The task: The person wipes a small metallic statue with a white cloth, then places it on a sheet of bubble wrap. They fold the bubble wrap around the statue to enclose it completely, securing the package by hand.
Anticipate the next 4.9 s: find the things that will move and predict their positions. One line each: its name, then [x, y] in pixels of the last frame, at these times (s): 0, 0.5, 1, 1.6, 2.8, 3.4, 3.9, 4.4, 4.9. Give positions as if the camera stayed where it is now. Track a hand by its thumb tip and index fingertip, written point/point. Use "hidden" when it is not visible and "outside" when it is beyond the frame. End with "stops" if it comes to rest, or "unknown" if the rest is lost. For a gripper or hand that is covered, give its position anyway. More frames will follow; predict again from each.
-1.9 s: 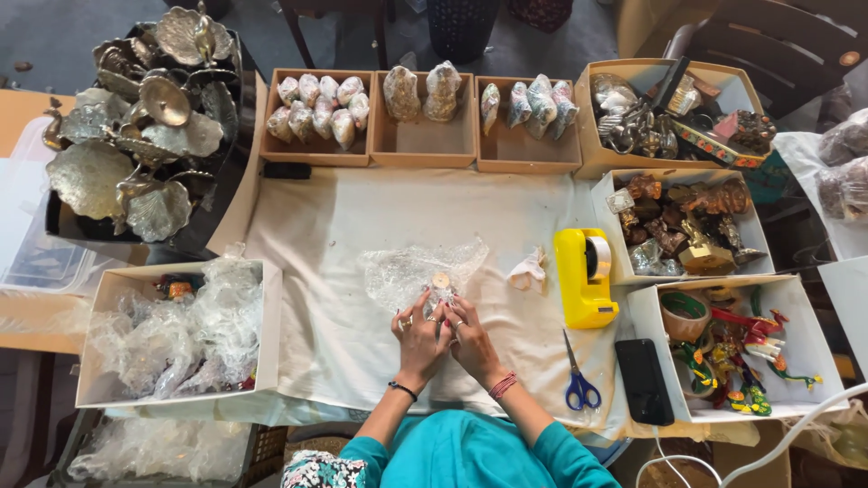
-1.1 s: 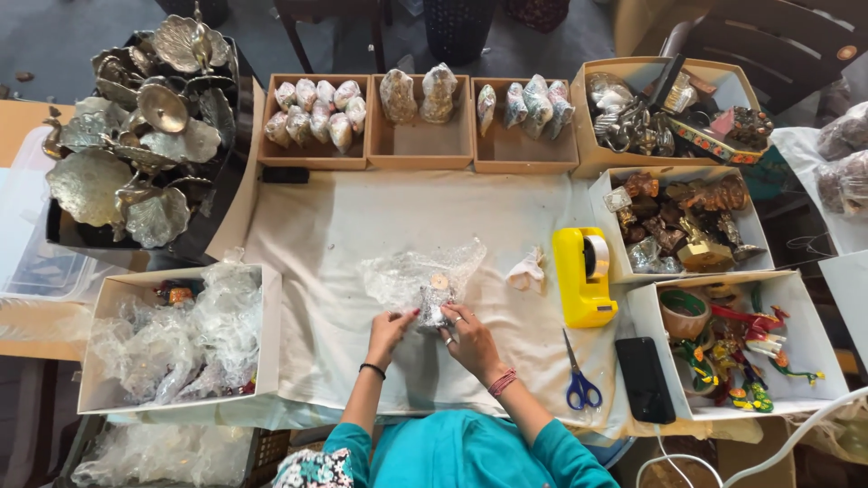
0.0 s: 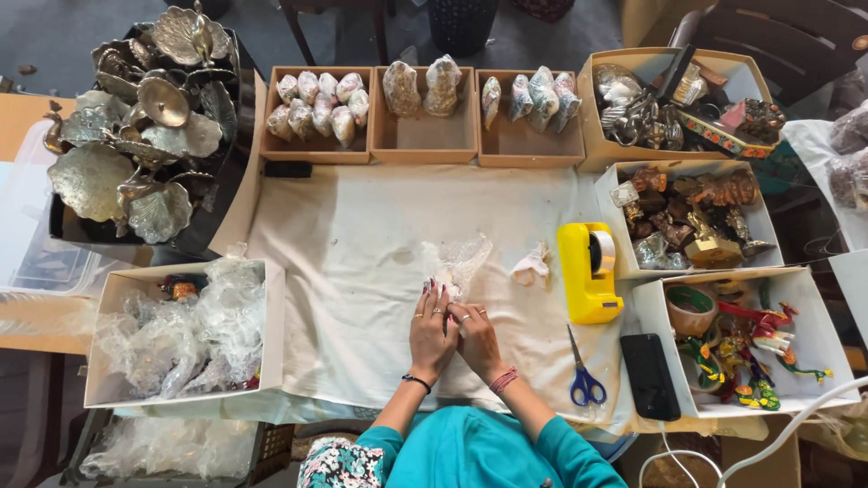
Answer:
left hand: [450, 318]/[444, 291] [413, 305]/[411, 289] [444, 304]/[422, 306] [444, 305]/[418, 299] [444, 303]/[448, 290] [446, 304]/[447, 295] [447, 305]/[449, 291] [446, 306]/[452, 293] [446, 303]/[416, 277]
right hand: [452, 325]/[451, 304] [448, 329]/[444, 300] [452, 332]/[447, 307] [444, 291]/[460, 279] [468, 292]/[471, 290] [460, 303]/[457, 293] [461, 294]/[466, 287] [475, 300]/[477, 291] [457, 310]/[458, 288]

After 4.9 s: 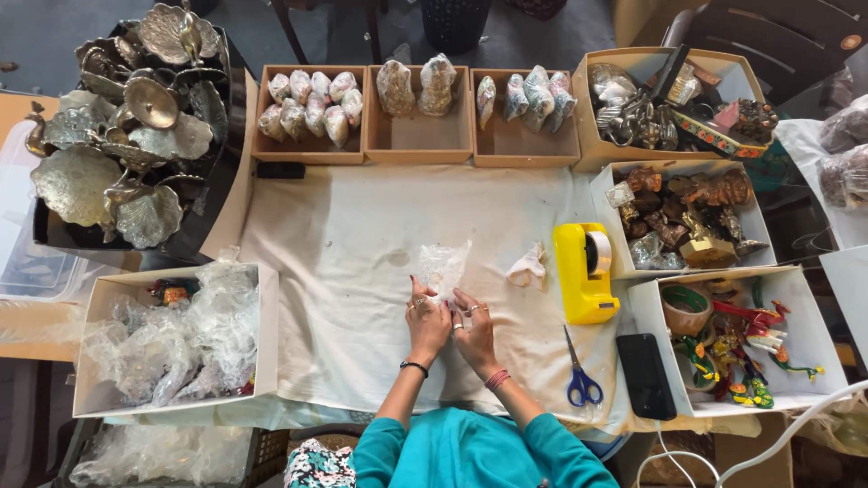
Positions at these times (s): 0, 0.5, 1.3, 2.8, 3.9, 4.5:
sheet of bubble wrap: [442, 272] [437, 274] [432, 279] [441, 293] stops
left hand: [444, 305]/[414, 279] [441, 304]/[420, 273] [435, 308]/[433, 283] [440, 303]/[427, 285] [441, 305]/[426, 284] [439, 304]/[443, 295]
right hand: [456, 313]/[457, 290] [453, 314]/[442, 297] [427, 272]/[428, 276] [463, 310]/[452, 295] [459, 302]/[447, 280] [459, 309]/[450, 293]

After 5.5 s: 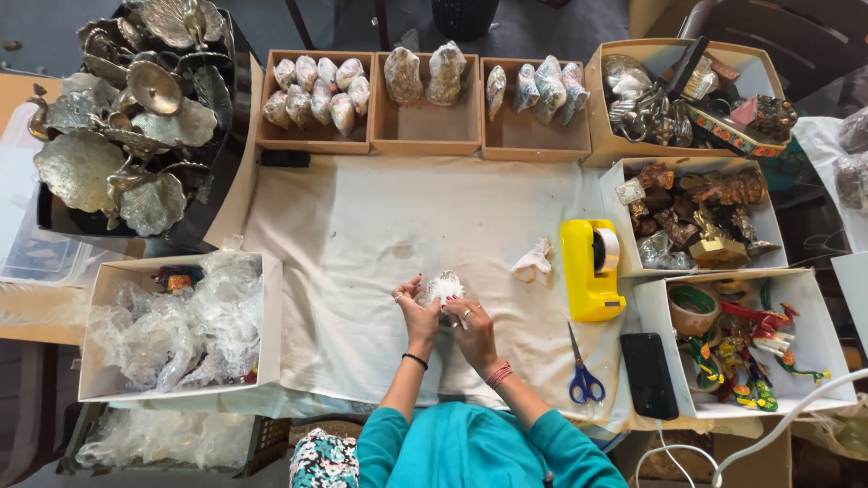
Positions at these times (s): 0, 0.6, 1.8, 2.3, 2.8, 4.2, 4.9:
small metallic statue: [443, 297] [445, 307] [447, 281] [450, 252] [445, 264] [433, 283] [443, 283]
sheet of bubble wrap: [442, 291] [445, 305] [447, 281] [450, 251] [442, 259] [431, 275] [441, 276]
strip of clear tape: hidden hidden hidden hidden hidden [617, 279] [610, 303]
left hand: [439, 297]/[415, 286] [421, 301]/[412, 287] [452, 296]/[461, 290] [449, 267]/[459, 262] [444, 274]/[455, 271] [427, 282]/[443, 284] [439, 282]/[454, 288]
right hand: [450, 314]/[448, 309] [454, 335]/[444, 320] [468, 320]/[459, 315] [466, 287]/[458, 283] [585, 293]/[599, 289] [621, 293]/[616, 293] [614, 309]/[613, 309]

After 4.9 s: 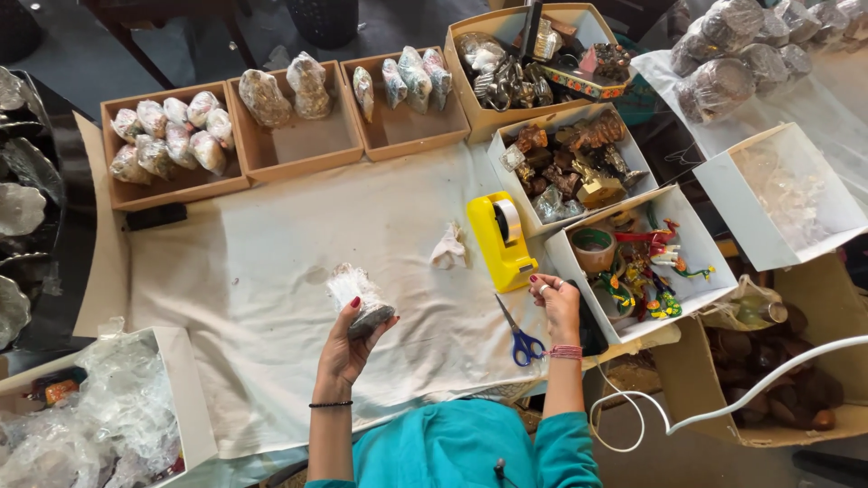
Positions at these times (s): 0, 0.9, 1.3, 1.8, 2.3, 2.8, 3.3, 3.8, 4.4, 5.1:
small metallic statue: [361, 302] [381, 306] [380, 307] [379, 309] [384, 312] [394, 311] [375, 319] [384, 320] [376, 319] [387, 323]
sheet of bubble wrap: [357, 296] [379, 303] [380, 307] [381, 311] [386, 316] [395, 316] [375, 321] [382, 320] [374, 317] [387, 320]
strip of clear tape: [530, 272] [480, 306] [403, 320] [402, 315] [401, 314] [409, 313] hidden hidden hidden hidden
left hand: [354, 302]/[375, 303] [386, 317]/[397, 309] [399, 326]/[396, 314] [402, 327]/[384, 313] [405, 333]/[379, 318] [405, 342]/[384, 316] [379, 325]/[376, 318] [380, 326]/[392, 316] [376, 325]/[395, 325] [389, 332]/[407, 335]
right hand: [535, 277]/[535, 277] [488, 302]/[482, 296] [415, 325]/[407, 320] [413, 327]/[409, 306] [409, 330]/[413, 309] [413, 337]/[418, 314] [398, 349]/[405, 318] [401, 351]/[402, 317] [401, 351]/[384, 338] [406, 348]/[405, 337]

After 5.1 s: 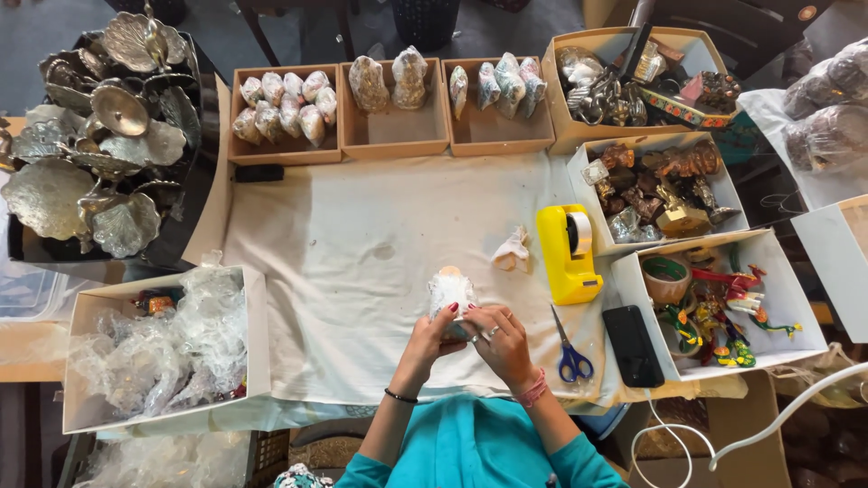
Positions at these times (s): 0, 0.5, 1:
left hand: [450, 309]/[464, 318] [446, 310]/[456, 313] [427, 308]/[436, 302]
right hand: [466, 325]/[468, 313] [462, 327]/[461, 307] [448, 336]/[447, 301]

